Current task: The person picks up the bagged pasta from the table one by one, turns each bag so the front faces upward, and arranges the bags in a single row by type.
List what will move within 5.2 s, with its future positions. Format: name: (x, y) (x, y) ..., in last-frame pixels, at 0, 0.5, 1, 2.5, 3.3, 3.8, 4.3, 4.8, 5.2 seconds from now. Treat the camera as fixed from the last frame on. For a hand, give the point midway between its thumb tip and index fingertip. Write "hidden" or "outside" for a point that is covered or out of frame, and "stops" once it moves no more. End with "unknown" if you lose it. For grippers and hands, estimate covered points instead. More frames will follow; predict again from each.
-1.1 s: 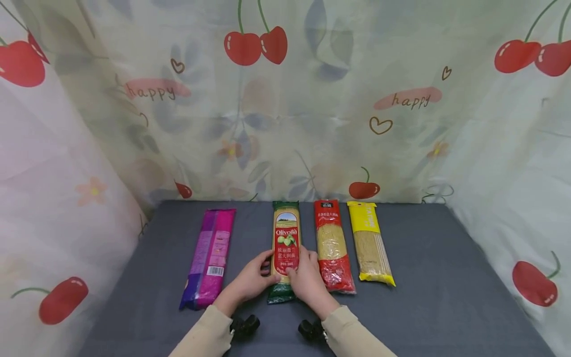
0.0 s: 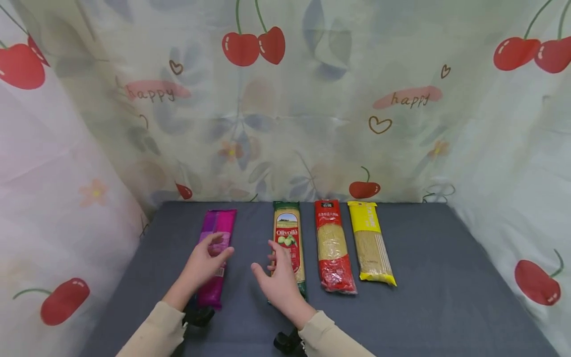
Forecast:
purple spaghetti bag: (211, 258) (211, 258) (211, 258) (211, 259) (220, 248) (229, 247) (237, 246) (241, 240) (239, 230)
left hand: (232, 238) (217, 228) (214, 228) (213, 230) (217, 220) (223, 218) (234, 222) (238, 222) (235, 214)
right hand: (261, 249) (238, 257) (225, 271) (223, 277) (233, 260) (240, 257) (247, 254) (251, 248) (249, 241)

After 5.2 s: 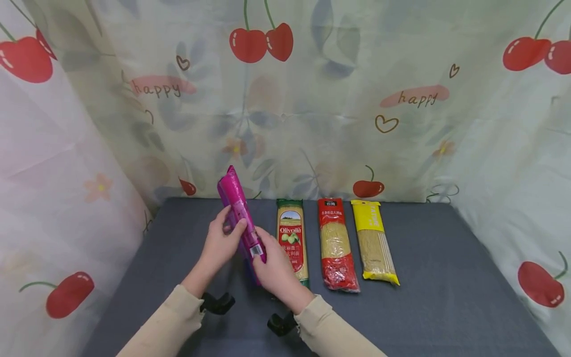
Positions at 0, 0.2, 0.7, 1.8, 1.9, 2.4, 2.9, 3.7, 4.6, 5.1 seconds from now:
purple spaghetti bag: (244, 227) (241, 223) (246, 231) (245, 243) (246, 244) (247, 253) (244, 253) (240, 247) stops
left hand: (240, 211) (237, 210) (237, 217) (234, 217) (235, 217) (241, 221) (240, 234) (237, 229) (231, 242) (233, 242)
right hand: (253, 238) (251, 239) (249, 253) (266, 251) (267, 253) (260, 267) (253, 267) (248, 264) stops

